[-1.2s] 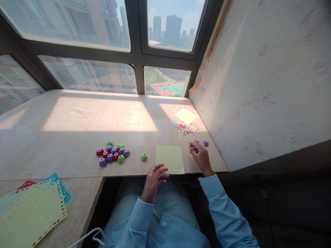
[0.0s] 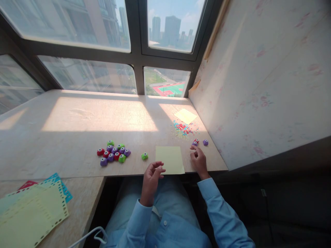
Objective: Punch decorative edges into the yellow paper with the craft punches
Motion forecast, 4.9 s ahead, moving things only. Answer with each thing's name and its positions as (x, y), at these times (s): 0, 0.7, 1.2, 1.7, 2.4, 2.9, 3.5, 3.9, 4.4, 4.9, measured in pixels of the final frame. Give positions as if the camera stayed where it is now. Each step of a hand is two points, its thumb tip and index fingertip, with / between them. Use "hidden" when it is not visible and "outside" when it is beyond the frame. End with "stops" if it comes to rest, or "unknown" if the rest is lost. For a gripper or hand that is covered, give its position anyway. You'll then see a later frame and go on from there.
plain yellow paper sheet: (170, 160) (170, 160) (170, 160) (170, 160) (169, 160) (168, 162) (169, 165) (169, 167) (168, 164) (168, 164)
left hand: (163, 166)/(161, 163) (167, 177)/(170, 172) (167, 178)/(169, 173) (166, 178)/(168, 172) (163, 175)/(167, 171) (162, 176)/(166, 173) stops
right hand: (193, 153)/(191, 146) (200, 152)/(200, 144) (195, 155)/(192, 144) (191, 152)/(189, 140) (180, 158)/(182, 148) (181, 155)/(181, 152) (173, 157)/(172, 151) (162, 154)/(152, 143) (180, 140)/(178, 133) (181, 149)/(181, 145)

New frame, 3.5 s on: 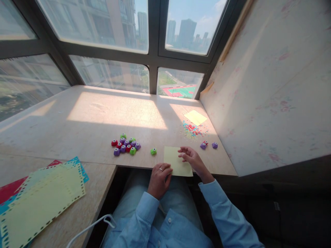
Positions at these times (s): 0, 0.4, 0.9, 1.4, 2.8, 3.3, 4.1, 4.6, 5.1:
left hand: (170, 173)/(174, 171) (169, 172)/(174, 171) (169, 172)/(173, 169) (168, 172)/(172, 169) (160, 160)/(159, 156) (152, 152)/(155, 148) (153, 151)/(155, 147) (155, 150)/(155, 146) (155, 150)/(156, 148)
right hand: (181, 154)/(180, 149) (170, 151)/(162, 140) (189, 140)/(186, 132) (189, 148)/(189, 145) (181, 148)/(180, 148) (181, 148)/(179, 149) (181, 148)/(179, 149) (182, 146)/(181, 145) (175, 158)/(172, 153)

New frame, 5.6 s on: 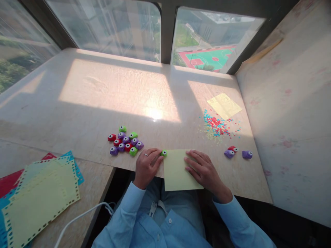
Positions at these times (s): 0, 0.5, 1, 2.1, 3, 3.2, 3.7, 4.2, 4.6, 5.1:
plain yellow paper sheet: (182, 169) (181, 169) (180, 163) stops
green craft punch: (164, 154) (164, 150) (165, 146) (166, 143) stops
left hand: (162, 157)/(162, 152) (161, 154)/(162, 148) (162, 149)/(163, 143) (163, 144)/(162, 140) (162, 143)/(162, 140) (162, 143)/(163, 141) (162, 143)/(163, 141) (162, 138)/(161, 141) (169, 137)/(159, 145) (170, 137)/(159, 146)
right hand: (188, 168)/(183, 160) (189, 167)/(184, 159) (186, 165)/(184, 154) (186, 164)/(185, 150) (188, 162)/(185, 151) (188, 163)/(185, 151) (188, 163)/(186, 152) (192, 160)/(191, 148) stops

